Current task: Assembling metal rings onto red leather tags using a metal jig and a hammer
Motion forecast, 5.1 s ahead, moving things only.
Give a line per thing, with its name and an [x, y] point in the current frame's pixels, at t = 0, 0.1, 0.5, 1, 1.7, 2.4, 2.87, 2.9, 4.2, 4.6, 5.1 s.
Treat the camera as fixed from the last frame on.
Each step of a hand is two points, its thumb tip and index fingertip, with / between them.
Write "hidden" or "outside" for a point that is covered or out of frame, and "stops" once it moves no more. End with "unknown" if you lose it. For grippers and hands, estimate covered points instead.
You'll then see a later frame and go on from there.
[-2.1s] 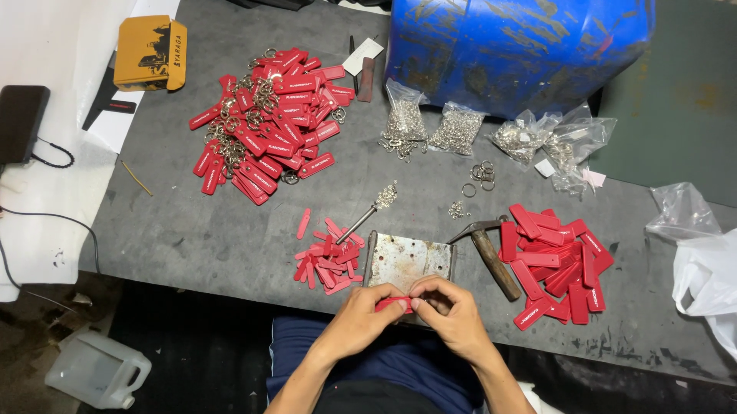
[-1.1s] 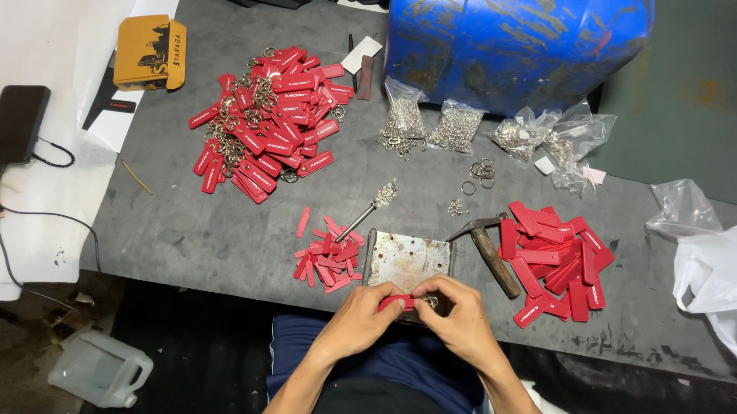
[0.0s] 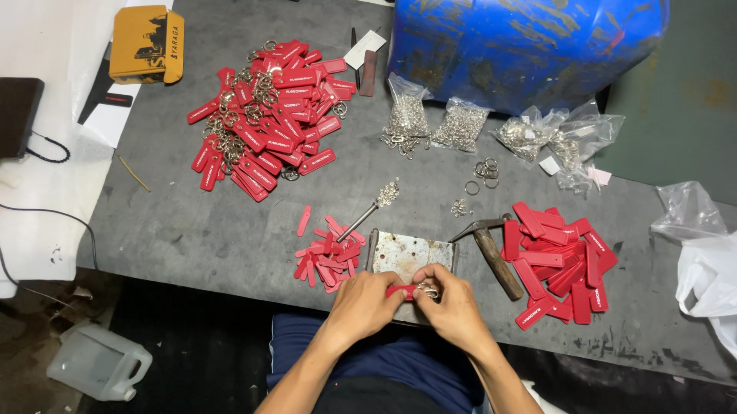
left hand: [403, 290]/[395, 294] [401, 289]/[389, 278] [401, 288]/[393, 288] [401, 289]/[394, 291] [402, 287]/[396, 282] [402, 289]/[395, 284] [400, 289]/[393, 283] [400, 289]/[393, 283] [398, 291]/[395, 286] [396, 288]/[397, 287] [406, 282]/[406, 275]
right hand: [418, 290]/[415, 284] [416, 290]/[414, 284] [415, 291]/[422, 284] [415, 292]/[419, 279] [396, 175]/[400, 173] [416, 293]/[415, 290] [413, 289]/[414, 291] [413, 289]/[413, 290] [410, 291]/[414, 275] [427, 290]/[420, 288] [415, 287]/[416, 275]

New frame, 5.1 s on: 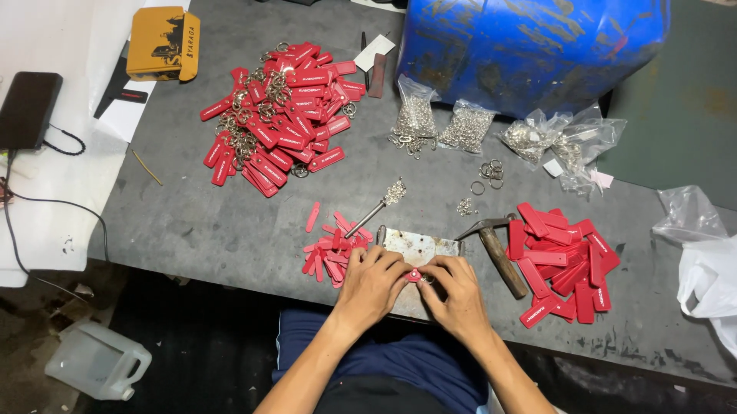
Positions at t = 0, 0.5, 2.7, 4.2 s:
metal punch rod: [365, 219] [370, 212] [419, 255] [364, 220]
hammer with wooden handle: [497, 253] [497, 253] [678, 406] [510, 249]
left hand: [411, 276]/[410, 269] [368, 223]/[361, 218] [398, 263]/[422, 256] [424, 280]/[426, 280]
right hand: [419, 280]/[420, 269] [416, 277]/[420, 267] [549, 380]/[552, 363] [441, 276]/[439, 272]

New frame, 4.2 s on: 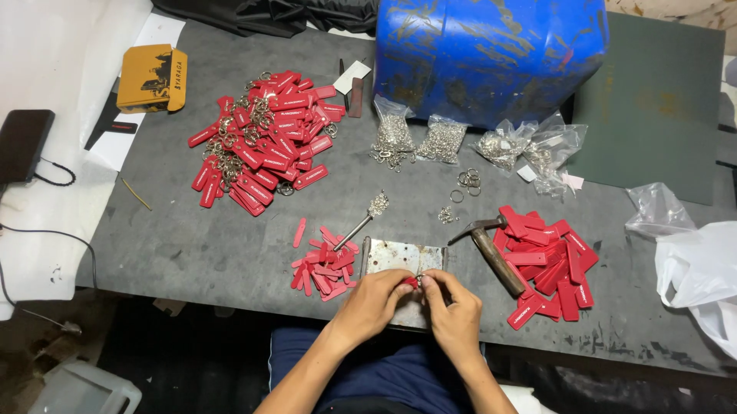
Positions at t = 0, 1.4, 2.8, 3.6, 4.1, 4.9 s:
red leather tag with metal ring: [411, 282] [386, 278] [266, 139] stops
narrow red leather strip: hidden hidden hidden [370, 267] [399, 291] [402, 294]
left hand: [409, 286]/[412, 286] [376, 271]/[375, 266] [277, 226]/[285, 218] [364, 271]/[368, 268] [397, 291]/[397, 291] [398, 293]/[400, 293]
right hand: [425, 281]/[423, 277] [389, 293]/[380, 289] [342, 225]/[341, 223] [385, 269]/[381, 265] [409, 290]/[404, 296] [408, 294]/[406, 292]

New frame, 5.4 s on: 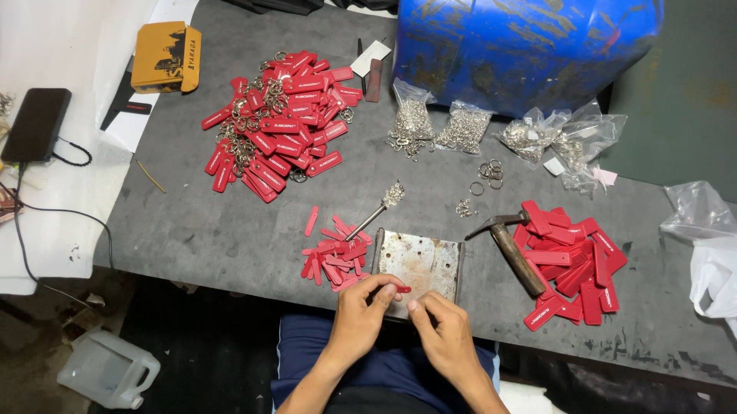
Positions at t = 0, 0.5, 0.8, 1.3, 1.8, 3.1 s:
narrow red leather strip: [402, 289] [413, 292] [416, 292] [417, 284] [426, 290] [421, 279]
left hand: [396, 288]/[403, 290] [403, 293]/[404, 293] [415, 293]/[417, 292] [415, 287]/[417, 287] [414, 292]/[414, 299] [406, 282]/[406, 278]
right hand: [414, 302]/[421, 319] [428, 292]/[426, 300] [423, 286]/[421, 286] [423, 287]/[418, 281] [423, 290]/[423, 291] [506, 292]/[508, 296]

